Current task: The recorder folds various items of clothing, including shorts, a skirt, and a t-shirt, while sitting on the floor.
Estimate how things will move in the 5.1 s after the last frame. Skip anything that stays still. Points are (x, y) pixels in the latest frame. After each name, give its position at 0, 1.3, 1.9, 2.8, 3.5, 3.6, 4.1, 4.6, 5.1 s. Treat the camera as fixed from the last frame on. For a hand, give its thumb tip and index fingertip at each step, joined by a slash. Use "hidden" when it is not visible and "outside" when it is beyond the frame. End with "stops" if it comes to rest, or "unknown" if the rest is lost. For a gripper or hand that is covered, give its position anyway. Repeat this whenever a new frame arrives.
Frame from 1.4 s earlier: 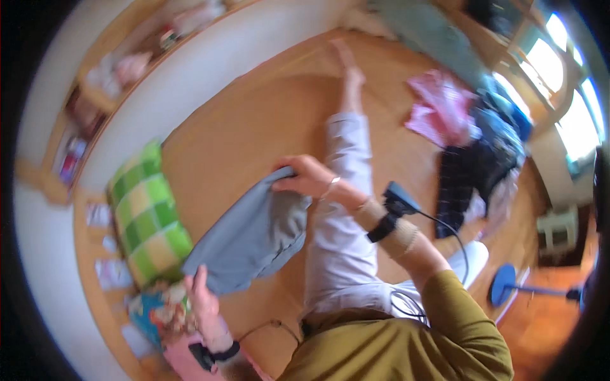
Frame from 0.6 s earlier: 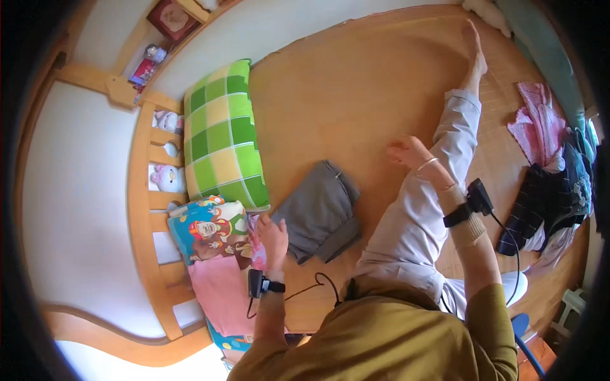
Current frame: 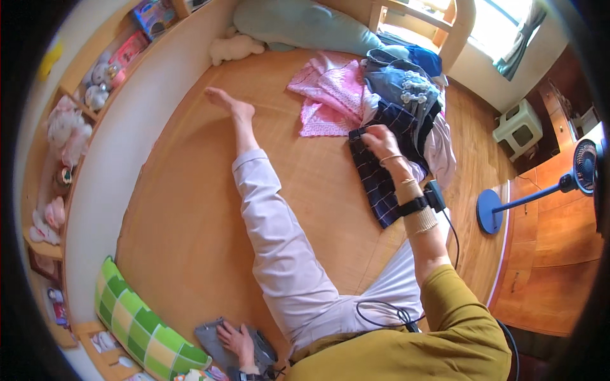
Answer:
navy plaid skirt: (383, 167) (399, 199) (395, 159) (349, 247) (333, 243) (335, 225) (355, 203) (359, 199) (364, 200)
white cartoon-print t-shirt: (370, 107) (370, 107) (370, 107) (368, 149) (346, 123) stops
left hand: (243, 328)/(223, 324) (398, 193)/(397, 184) (318, 144)/(318, 128) (336, 239)/(336, 228) (293, 203)/(290, 195) (299, 180)/(296, 170) (288, 200)/(276, 184) (289, 220)/(291, 218) (288, 190)/(300, 185)
right hand: (362, 136)/(368, 129) (407, 205)/(415, 180) (475, 149)/(473, 139) (357, 168)/(363, 169) (386, 184)/(385, 179) (400, 164)/(400, 160) (388, 235)/(386, 225) (289, 254)/(293, 224) (312, 256)/(307, 248)

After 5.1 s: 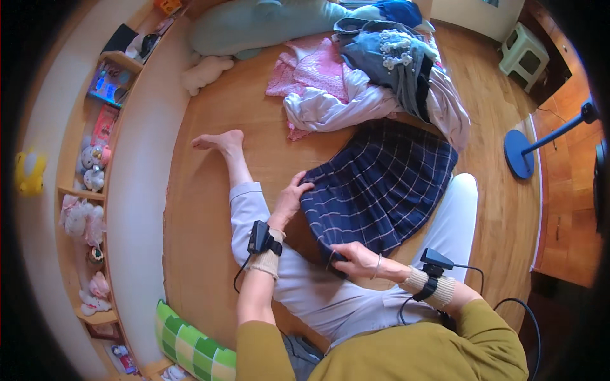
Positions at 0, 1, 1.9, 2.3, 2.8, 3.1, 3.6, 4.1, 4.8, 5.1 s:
navy plaid skirt: (379, 190) (381, 187) (370, 183) (365, 186) (371, 181) (368, 181) (363, 178) (365, 188) (364, 212) (269, 199)
left hand: (302, 196)/(313, 187) (326, 164)/(325, 159) (327, 210)/(325, 183) (313, 205)/(319, 198) (315, 164)/(316, 159) (343, 184)/(345, 175) (344, 199)/(342, 157) (342, 195)/(330, 168) (336, 224)/(341, 214) (245, 223)/(251, 216)
right hand: (336, 264)/(329, 257) (421, 153)/(420, 155) (388, 210)/(391, 186) (387, 239)/(389, 233) (410, 156)/(412, 153) (412, 158)/(415, 159) (369, 187)/(374, 161) (402, 179)/(410, 158) (406, 176)/(408, 172) (313, 133)/(315, 127)

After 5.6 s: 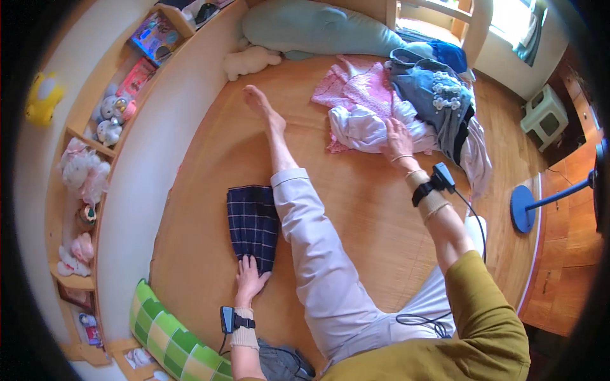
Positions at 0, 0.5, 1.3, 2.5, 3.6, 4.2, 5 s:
white cartoon-print t-shirt: (374, 130) (391, 169) (408, 218) (337, 257) (366, 248) (374, 262) (414, 252)
left hand: (267, 271)/(250, 256) (356, 224)/(348, 198) (418, 245)/(415, 235) (256, 246)/(262, 241) (239, 285)/(245, 279) (274, 322)/(270, 303) (222, 230)/(227, 215)
right hand: (383, 145)/(385, 124) (413, 199)/(412, 194) (444, 152)/(452, 134) (422, 235)/(422, 230) (433, 254)/(428, 233) (470, 263)/(472, 261) (470, 312)/(471, 307)

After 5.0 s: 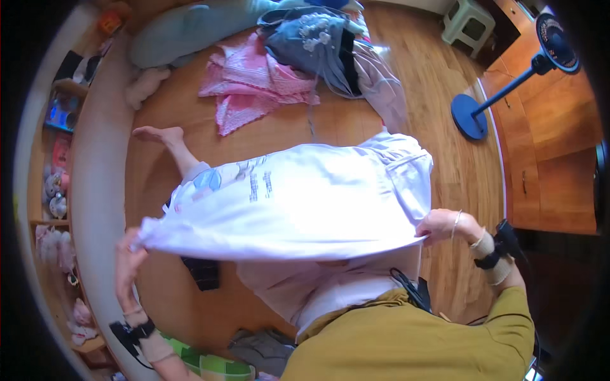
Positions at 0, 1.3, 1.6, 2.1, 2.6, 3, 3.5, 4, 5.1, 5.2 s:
white cartoon-print t-shirt: (305, 202) (322, 221) (319, 219) (320, 221) (327, 216) (332, 215) (331, 215) stops
left hand: (146, 248)/(145, 234) (204, 288)/(206, 279) (201, 289)/(203, 279) (205, 292)/(204, 281) (203, 291)/(202, 281) (208, 287)/(208, 277) (209, 287)/(209, 278) (214, 284)/(213, 276) stops
right hand: (426, 241)/(426, 235) (455, 224)/(453, 219) (431, 204)/(429, 197) (432, 199)/(430, 199) (417, 200)/(415, 198) (441, 196)/(439, 193) (444, 201)/(445, 198) (421, 194)/(419, 188) (439, 193)/(438, 191) (439, 194)/(438, 192)

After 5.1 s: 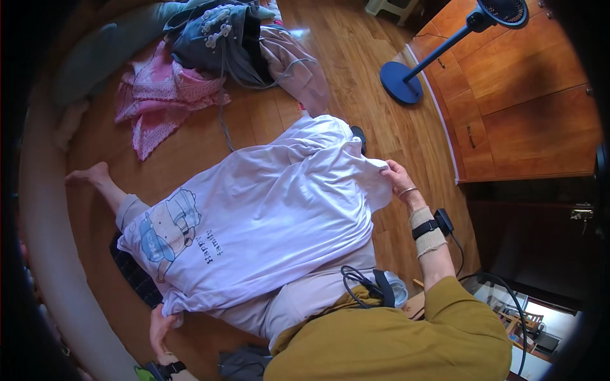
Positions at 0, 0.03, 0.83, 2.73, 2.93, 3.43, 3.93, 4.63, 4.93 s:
white cartoon-print t-shirt: (262, 221) (262, 221) (262, 220) (206, 139) (187, 71) (88, 167) (229, 233) (255, 253) (259, 228)
left hand: (177, 315)/(173, 309) (177, 315)/(173, 309) (176, 315)/(172, 308) (38, 169)/(37, 159) unknown
right hand: (381, 168)/(379, 166) (381, 169)/(380, 166) (381, 167)/(385, 162) outside unknown

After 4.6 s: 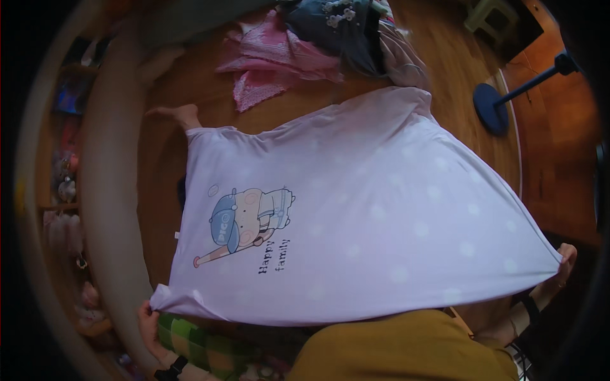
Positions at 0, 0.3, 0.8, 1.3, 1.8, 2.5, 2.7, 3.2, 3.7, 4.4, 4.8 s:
white cartoon-print t-shirt: (343, 219) (354, 196) (358, 146) (368, 148) (372, 121) (347, 135) (346, 134) (342, 139) (342, 144) (339, 143) (347, 141)
left hand: (159, 310)/(159, 303) (149, 257)/(151, 250) (228, 103)/(228, 91) (416, 97)/(416, 93) (427, 139)/(431, 132) (425, 143)/(427, 139) (429, 146)/(428, 142) (447, 130)/(445, 128) (440, 140)/(439, 130) (437, 139)/(440, 131) (443, 153)/(444, 141)
right hand: (564, 254)/(561, 262) (540, 233)/(540, 227) (480, 145)/(483, 141) (422, 177)/(424, 172) (432, 147)/(432, 141) (433, 153)/(435, 149) (436, 151)/(438, 146) (449, 151)/(453, 142) (456, 150)/(460, 141) (451, 155)/(454, 150) (447, 151)/(448, 148)

